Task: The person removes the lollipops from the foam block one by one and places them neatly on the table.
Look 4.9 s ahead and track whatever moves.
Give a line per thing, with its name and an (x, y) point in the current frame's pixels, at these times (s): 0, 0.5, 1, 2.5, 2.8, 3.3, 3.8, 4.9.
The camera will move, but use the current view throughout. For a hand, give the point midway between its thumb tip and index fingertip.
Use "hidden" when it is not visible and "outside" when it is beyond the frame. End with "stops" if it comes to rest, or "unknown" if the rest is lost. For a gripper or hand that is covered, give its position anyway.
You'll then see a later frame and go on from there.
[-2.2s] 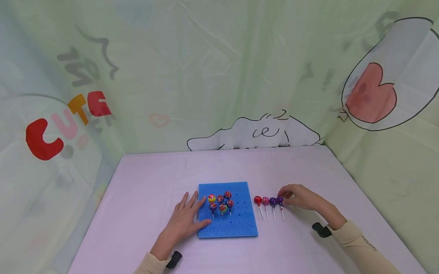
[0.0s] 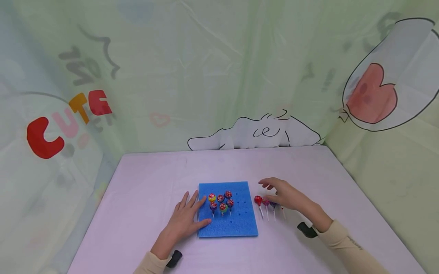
purple lollipop: (228, 195) (228, 195) (228, 195) (229, 194) (229, 194) (229, 191) (232, 188) (238, 194)
right hand: (271, 190) (261, 191) (252, 189) (238, 195) (239, 194) (239, 192) (242, 189) (248, 195)

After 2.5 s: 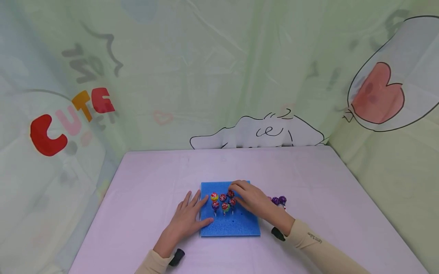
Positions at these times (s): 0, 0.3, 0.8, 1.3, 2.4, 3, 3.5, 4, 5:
purple lollipop: (231, 193) (231, 193) (232, 191) (234, 188) (240, 193) (246, 193) (252, 194) (256, 195) (267, 195)
right hand: (241, 194) (241, 194) (242, 192) (245, 189) (251, 195) (256, 195) (262, 195) (267, 196) (278, 196)

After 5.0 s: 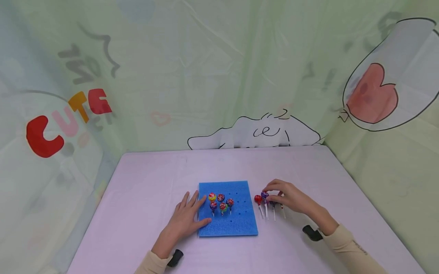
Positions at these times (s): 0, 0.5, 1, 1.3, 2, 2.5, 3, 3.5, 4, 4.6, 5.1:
purple lollipop: (264, 195) (270, 195) (278, 195) (283, 196) (288, 199) stops
right hand: (275, 196) (282, 196) (288, 196) (293, 196) (297, 200) (297, 199) (297, 198) (293, 195) (285, 195) (274, 196) (261, 199)

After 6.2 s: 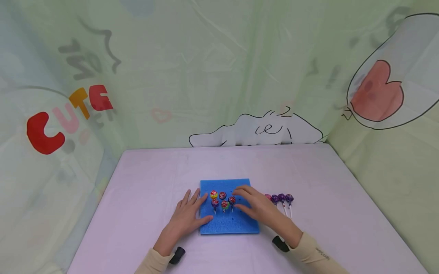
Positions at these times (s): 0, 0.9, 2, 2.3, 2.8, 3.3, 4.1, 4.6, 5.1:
purple lollipop: (233, 200) (233, 200) (236, 195) (236, 198) (239, 195) (246, 194) (258, 194) (262, 194) (267, 194)
right hand: (243, 201) (242, 201) (247, 198) (247, 199) (249, 197) (257, 196) (269, 194) (273, 195) (277, 195)

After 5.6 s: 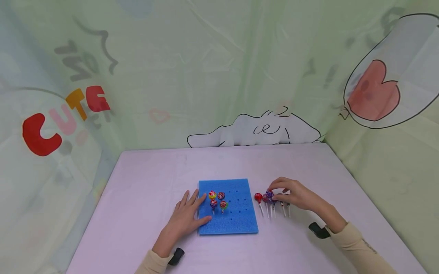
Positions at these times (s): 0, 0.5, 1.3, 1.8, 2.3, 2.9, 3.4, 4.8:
purple lollipop: (270, 194) (276, 195) (286, 196) (295, 194) stops
right hand: (280, 195) (286, 196) (296, 196) (304, 196) (305, 198) (305, 198) (305, 195) (279, 190)

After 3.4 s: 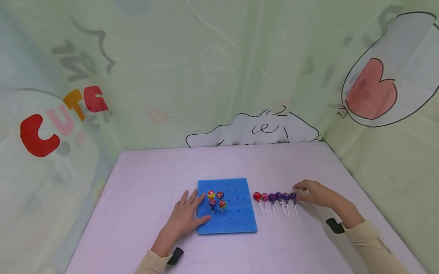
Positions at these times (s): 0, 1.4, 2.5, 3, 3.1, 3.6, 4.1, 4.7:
purple lollipop: (219, 195) (219, 195) (219, 195) (219, 195) (219, 195) (220, 195) (220, 194) (224, 187)
right hand: (304, 194) (278, 189) (241, 194) (232, 195) (231, 195) (230, 196) (230, 194) (234, 189)

